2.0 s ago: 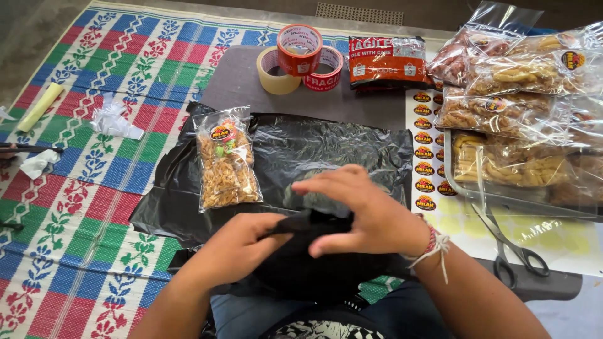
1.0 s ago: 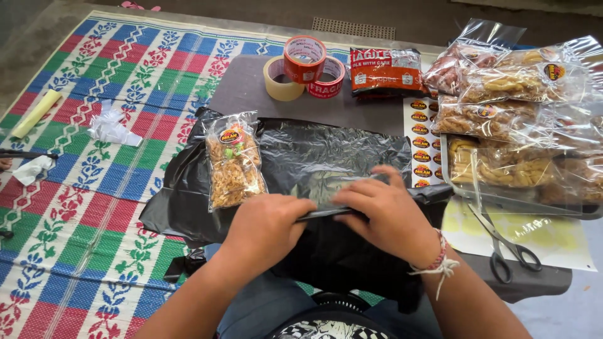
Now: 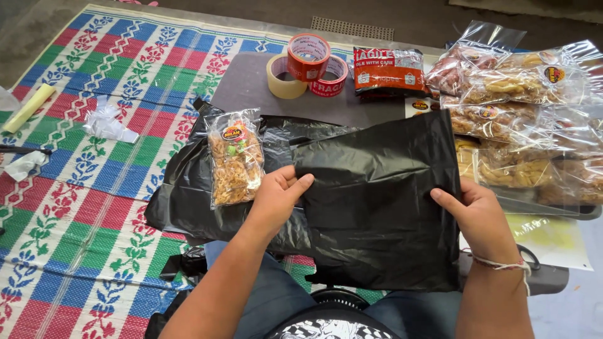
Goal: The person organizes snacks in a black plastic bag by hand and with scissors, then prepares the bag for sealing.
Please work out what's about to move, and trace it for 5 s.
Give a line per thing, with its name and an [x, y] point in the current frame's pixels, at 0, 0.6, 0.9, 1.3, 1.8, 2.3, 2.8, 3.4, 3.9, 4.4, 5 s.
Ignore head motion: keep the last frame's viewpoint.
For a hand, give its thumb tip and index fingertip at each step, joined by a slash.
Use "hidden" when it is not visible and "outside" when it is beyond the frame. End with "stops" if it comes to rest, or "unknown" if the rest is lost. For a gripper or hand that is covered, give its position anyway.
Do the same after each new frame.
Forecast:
small folded black plastic bag: [382, 202] [371, 232] [372, 225] [366, 223] [362, 220] [360, 231] [359, 212] [355, 201] [379, 236] [359, 206] [352, 227]
left hand: [310, 176]/[288, 188] [317, 185]/[289, 193] [313, 176]/[300, 194] [299, 167]/[307, 173] [344, 156]/[340, 133] [423, 155]/[419, 152] [408, 116]/[400, 113] [374, 97]/[370, 101] [461, 166]/[459, 167] [396, 115]/[395, 117] [397, 128]/[389, 138]
right hand: [434, 193]/[432, 192] [430, 201]/[426, 194] [444, 186]/[441, 191] [447, 176]/[442, 190] [428, 163]/[429, 170] [412, 166]/[411, 178] [414, 203]/[409, 219] [431, 251]/[430, 271] [444, 204]/[439, 216] [413, 253]/[426, 274] [412, 284]/[420, 308]

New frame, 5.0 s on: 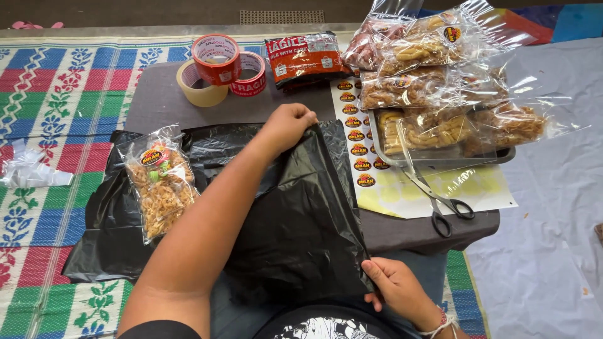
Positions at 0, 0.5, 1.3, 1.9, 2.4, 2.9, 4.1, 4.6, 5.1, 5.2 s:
small folded black plastic bag: [294, 224] [281, 213] [291, 227] [286, 211] [286, 206] [284, 206] [288, 201] stops
black-handled scissors: [431, 193] [431, 193] [431, 193] [431, 193] [431, 193] [435, 204] [412, 271] [411, 270] [409, 268] [407, 265]
left hand: [316, 115]/[310, 127] [352, 267]/[370, 226] [342, 170]/[334, 131] [358, 292]/[363, 236] [344, 270]/[359, 232] [342, 258]/[353, 220] [358, 240]/[360, 199] [358, 239]/[360, 198] [357, 240]/[361, 199] [358, 243]/[363, 202]
right hand: [363, 263]/[375, 284] [359, 267]/[362, 287] [357, 272]/[361, 294] [363, 250]/[363, 272] [442, 223]/[448, 217] [449, 234]/[452, 209] [452, 288]/[395, 298] [450, 286]/[394, 296] [450, 281]/[394, 293] [448, 279]/[393, 290]

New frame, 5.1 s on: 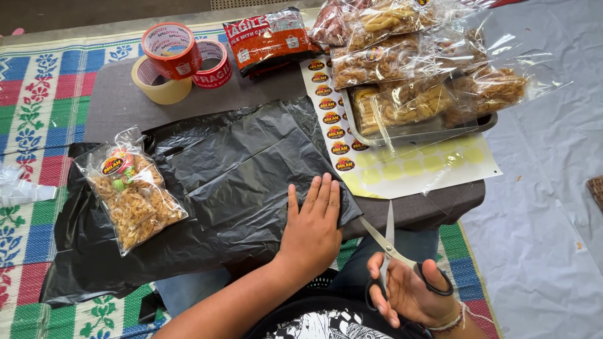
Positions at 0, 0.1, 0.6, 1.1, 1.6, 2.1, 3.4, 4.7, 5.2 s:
small folded black plastic bag: [262, 195] [263, 196] [267, 200] [271, 199] [269, 197] [276, 195] [262, 195] [260, 205] [266, 209]
black-handled scissors: [389, 250] [387, 249] [375, 244] [374, 243] [376, 243] [369, 242] [359, 239] [352, 240] [353, 243]
left hand: [337, 226]/[337, 184] [338, 229]/[339, 187] [344, 236]/[345, 201] [347, 240]/[352, 205] [335, 234]/[346, 200] [351, 242]/[349, 205] [326, 251]/[339, 215] [321, 270]/[336, 231] [343, 283]/[342, 228]
right hand: [430, 260]/[377, 277] [429, 258]/[376, 275] [408, 251]/[356, 265] [406, 252]/[356, 264] [413, 254]/[362, 266] [403, 247]/[352, 261] [381, 247]/[333, 247] [374, 249]/[326, 243] [378, 252]/[328, 239]

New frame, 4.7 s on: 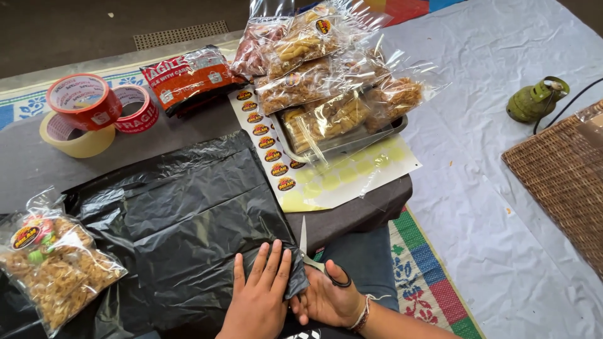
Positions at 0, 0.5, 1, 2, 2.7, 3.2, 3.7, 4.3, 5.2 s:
black-handled scissors: [304, 258] [306, 260] [308, 260] [306, 259] [322, 254] [344, 243] [337, 243] [310, 240] [297, 243]
left hand: [282, 296]/[288, 253] [304, 303]/[292, 250] [279, 246]/[270, 216] [284, 241]/[269, 206] [286, 243]/[269, 207] [276, 244]/[271, 210] [276, 243]/[271, 210] [280, 243]/[270, 210] [281, 244]/[271, 209]
right hand: [327, 261]/[283, 266] [332, 264]/[285, 262] [332, 265]/[286, 264] [332, 265]/[289, 274] [349, 261]/[311, 273] [343, 273]/[358, 245] [345, 279]/[357, 250] [320, 275]/[330, 245] [316, 252]/[314, 243]

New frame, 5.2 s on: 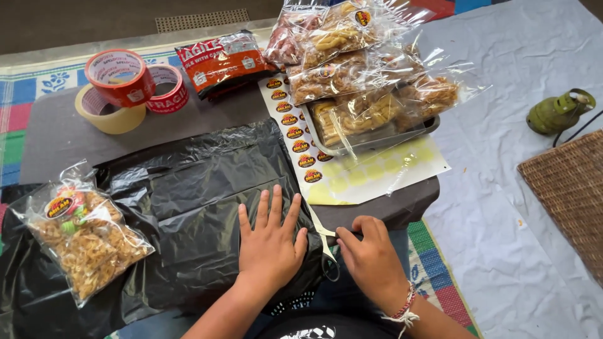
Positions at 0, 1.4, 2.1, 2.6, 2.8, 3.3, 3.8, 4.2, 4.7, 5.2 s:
black-handled scissors: [321, 231] [317, 224] [319, 220] [317, 212] [310, 205] [311, 200] [310, 194] [310, 190] [310, 186] [306, 183]
left hand: [305, 231]/[297, 196] [306, 230]/[299, 193] [307, 230]/[298, 193] [306, 230]/[292, 192] [304, 229]/[292, 192] [304, 230]/[292, 193] [304, 230]/[292, 193] [305, 231]/[293, 193] [306, 230]/[292, 193] [278, 231]/[276, 189]
right hand: [340, 241]/[339, 232] [329, 239]/[332, 238] [332, 234]/[336, 230] [330, 223]/[334, 219] [322, 214]/[328, 213] [321, 206]/[326, 205] [319, 200]/[324, 197] [321, 196]/[325, 193] [320, 191]/[323, 189] [316, 190]/[318, 184]

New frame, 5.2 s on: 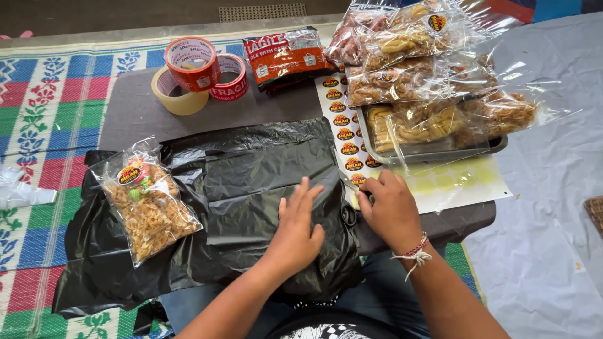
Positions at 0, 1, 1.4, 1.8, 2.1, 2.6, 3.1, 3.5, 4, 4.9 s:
small folded black plastic bag: [278, 218] [280, 212] [281, 216] [280, 213] [281, 214] [282, 213] [284, 212] [282, 213] [284, 216] [289, 200]
black-handled scissors: [351, 186] [349, 184] [351, 188] [351, 185] [354, 187] [351, 180] [348, 172] [357, 165] [363, 165] hidden
left hand: [319, 230]/[322, 188] [343, 182]/[332, 147] [345, 179]/[334, 149] [351, 181]/[335, 148] [346, 176]/[335, 147] [347, 175]/[334, 146] [345, 174]/[333, 145] [345, 175]/[333, 145] [316, 163]/[323, 139] [326, 197]/[324, 192]
right hand: [360, 194]/[364, 189] [357, 197]/[363, 192] [357, 198]/[362, 194] [353, 193]/[360, 191] [360, 195]/[368, 194] [356, 189]/[365, 187] [355, 180]/[362, 179] [359, 178]/[367, 179] [361, 188]/[375, 189] [335, 178]/[329, 160]

